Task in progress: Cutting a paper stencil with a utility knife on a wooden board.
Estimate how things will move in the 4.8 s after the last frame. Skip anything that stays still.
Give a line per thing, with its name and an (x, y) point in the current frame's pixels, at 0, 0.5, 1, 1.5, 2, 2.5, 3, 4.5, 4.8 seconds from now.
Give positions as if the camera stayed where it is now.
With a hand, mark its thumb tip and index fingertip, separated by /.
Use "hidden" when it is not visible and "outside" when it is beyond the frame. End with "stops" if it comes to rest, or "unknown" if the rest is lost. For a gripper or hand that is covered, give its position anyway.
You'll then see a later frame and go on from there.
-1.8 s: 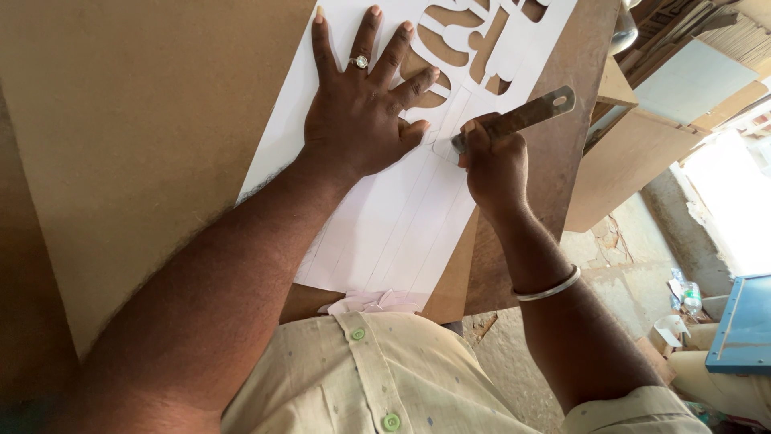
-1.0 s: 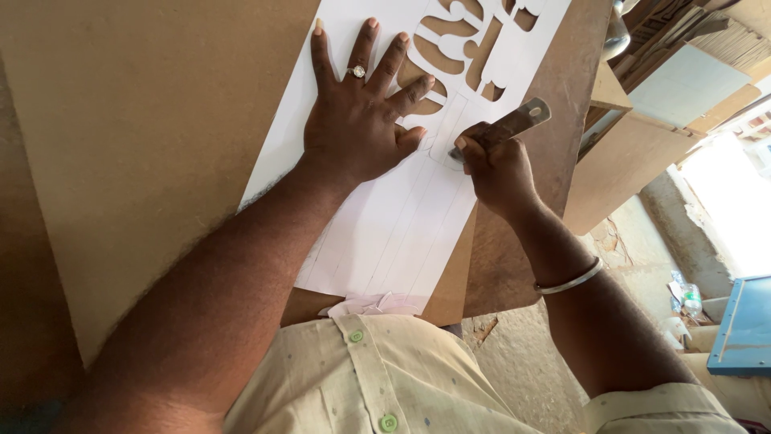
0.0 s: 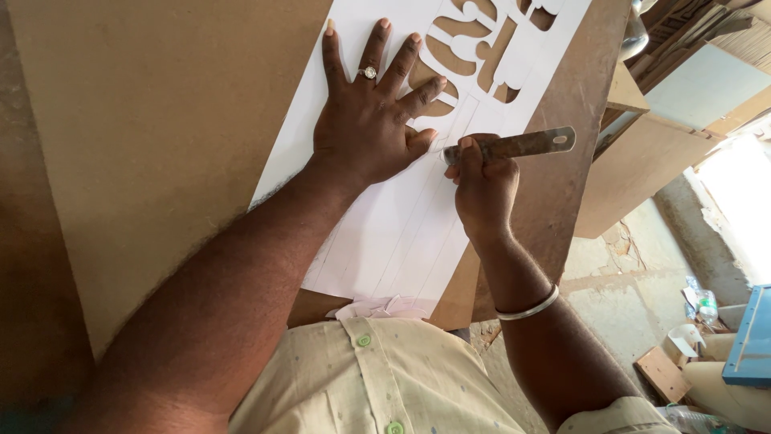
metal utility knife: (508, 146) (507, 142) (503, 142) (499, 141) (491, 141) (490, 144) (492, 148) (528, 156) (524, 157)
right hand: (468, 141)/(459, 148) (465, 141)/(456, 149) (459, 143)/(453, 153) (456, 146)/(453, 154) (455, 149)/(454, 155) (456, 159)/(454, 155) (459, 165)/(456, 161) (485, 153)/(473, 160) (481, 154)/(471, 156)

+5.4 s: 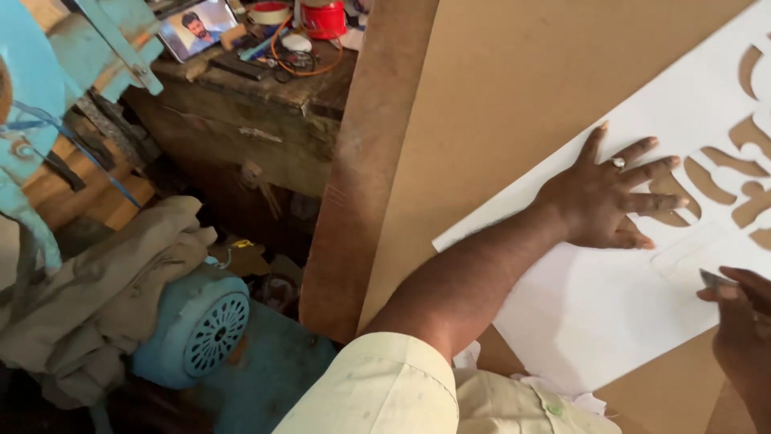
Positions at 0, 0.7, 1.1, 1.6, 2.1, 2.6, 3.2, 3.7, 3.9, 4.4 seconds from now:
metal utility knife: (737, 293) (705, 319) (716, 287) (692, 273) (688, 266) (670, 264) (660, 264) (744, 331) (756, 331) (683, 349)
white paper stencil sheet: (681, 199) (668, 217) (697, 237) (693, 231) stops
long white paper cutout: (723, 254) (723, 254) (723, 254) (723, 254) (723, 254) (723, 254) (723, 254) (723, 254) (723, 254) (645, 277)
left hand: (648, 252)/(679, 204) (637, 226)/(667, 191) (618, 253)/(630, 204) (617, 246)/(625, 199) stops
right hand: (727, 288)/(724, 285) (650, 296)/(652, 283) (659, 272)/(648, 275) (641, 266)/(635, 269) (635, 263)/(631, 269) (628, 268)/(623, 273) (629, 278)/(628, 282) (701, 289)/(703, 271) (722, 286)/(722, 267) (670, 307)/(664, 281)

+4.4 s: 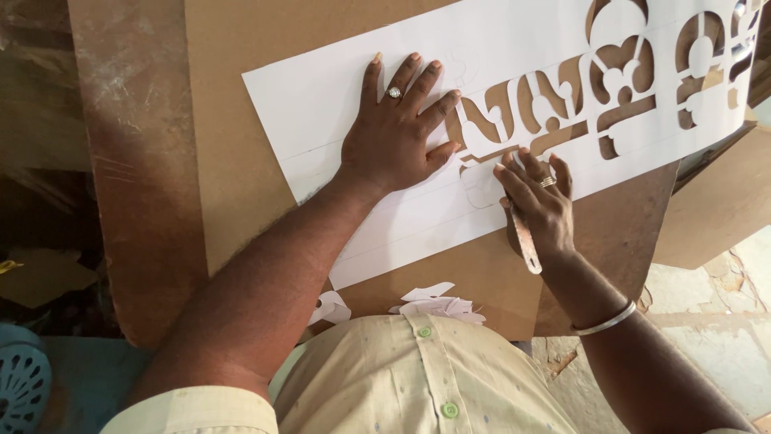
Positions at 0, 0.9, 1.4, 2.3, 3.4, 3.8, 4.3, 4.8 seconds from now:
metal utility knife: (522, 227) (513, 292) (523, 248) (558, 193) (522, 133) (515, 137) (511, 141) (529, 162)
long white paper cutout: (484, 169) (482, 200) (451, 292) stops
left hand: (456, 145)/(451, 92) (453, 147)/(451, 93) (452, 134)/(463, 78) (457, 166)/(451, 105) (454, 198)/(433, 121) (454, 198)/(434, 121) (454, 197)/(434, 121) (453, 200)/(440, 127)
right hand: (508, 191)/(499, 169) (501, 250)/(492, 233) (505, 234)/(492, 210) (518, 175)/(503, 164) (481, 132)/(474, 137) (478, 135)/(471, 140) (478, 142)/(472, 142) (486, 151)/(481, 149)

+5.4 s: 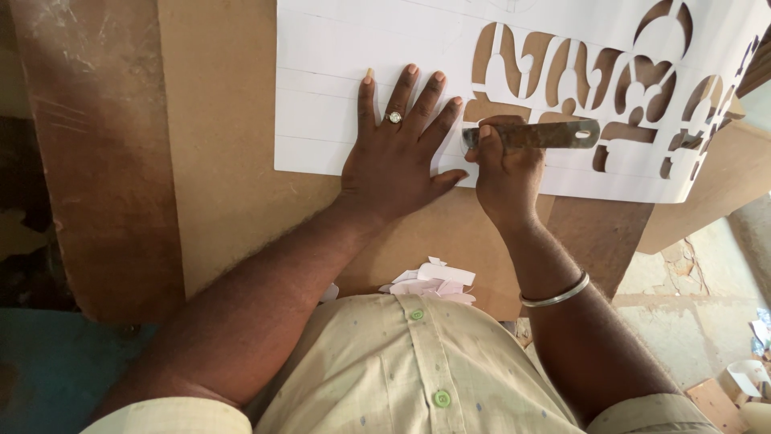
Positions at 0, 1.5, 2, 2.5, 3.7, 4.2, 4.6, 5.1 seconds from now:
metal utility knife: (532, 135) (526, 127) (521, 134) (520, 135) (514, 143) (552, 139) (546, 126) (550, 125)
right hand: (488, 127)/(480, 130) (483, 132)/(477, 138) (480, 140)/(477, 145) (479, 147)/(477, 146) (483, 160)/(477, 150) (498, 143)/(495, 142) (498, 126)/(492, 129) (503, 127)/(496, 131)

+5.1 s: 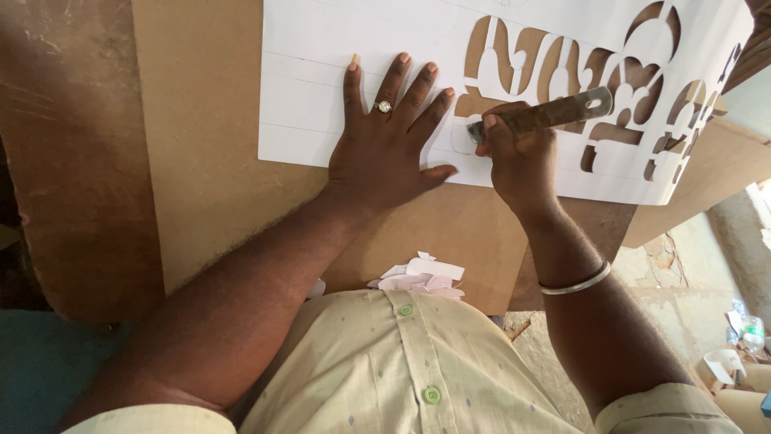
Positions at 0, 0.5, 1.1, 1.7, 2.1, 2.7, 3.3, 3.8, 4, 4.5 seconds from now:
metal utility knife: (541, 116) (536, 104) (518, 93) (510, 100) (510, 105) (541, 132) (537, 120) (532, 122) (528, 125) (522, 134)
right hand: (494, 118)/(486, 122) (490, 112)/(485, 116) (477, 112)/(480, 119) (473, 120)/(475, 119) (477, 122)/(474, 118) (492, 127)/(485, 133) (490, 120)/(483, 129) (486, 127)/(480, 134) (484, 130)/(479, 137) (479, 138)/(477, 143)

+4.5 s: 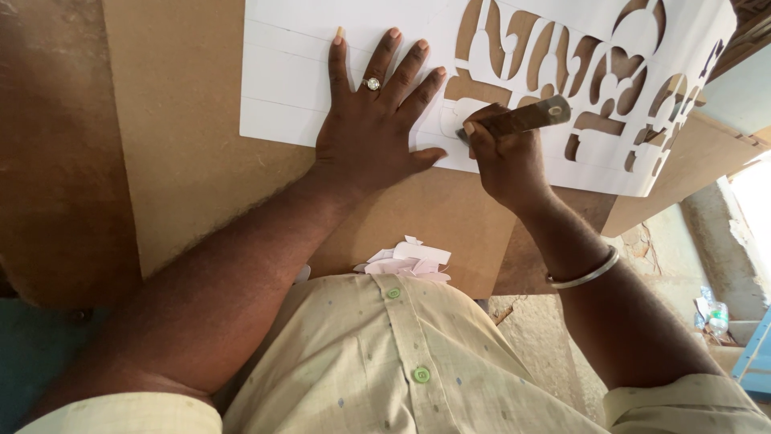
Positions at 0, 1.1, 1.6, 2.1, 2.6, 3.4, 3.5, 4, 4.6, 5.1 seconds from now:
metal utility knife: (516, 121) (531, 116) (523, 110) (511, 110) (501, 119) (497, 130) (498, 134) (507, 140) (517, 142) (518, 142)
left hand: (441, 157)/(438, 71) (440, 161)/(438, 77) (439, 161)/(439, 77) (441, 156)/(438, 72) (431, 161)/(428, 89) (433, 152)/(431, 115) (434, 151)/(429, 116) (436, 117)/(434, 102) (439, 111)/(429, 102) (434, 124)/(432, 114)
right hand: (473, 124)/(470, 130) (483, 117)/(476, 123) (478, 115)/(473, 127) (471, 131)/(470, 134) (461, 130)/(462, 132) (454, 137)/(452, 138) (455, 139)/(453, 139) (459, 140)/(457, 140) (470, 138)/(467, 138) (469, 139)/(467, 137)

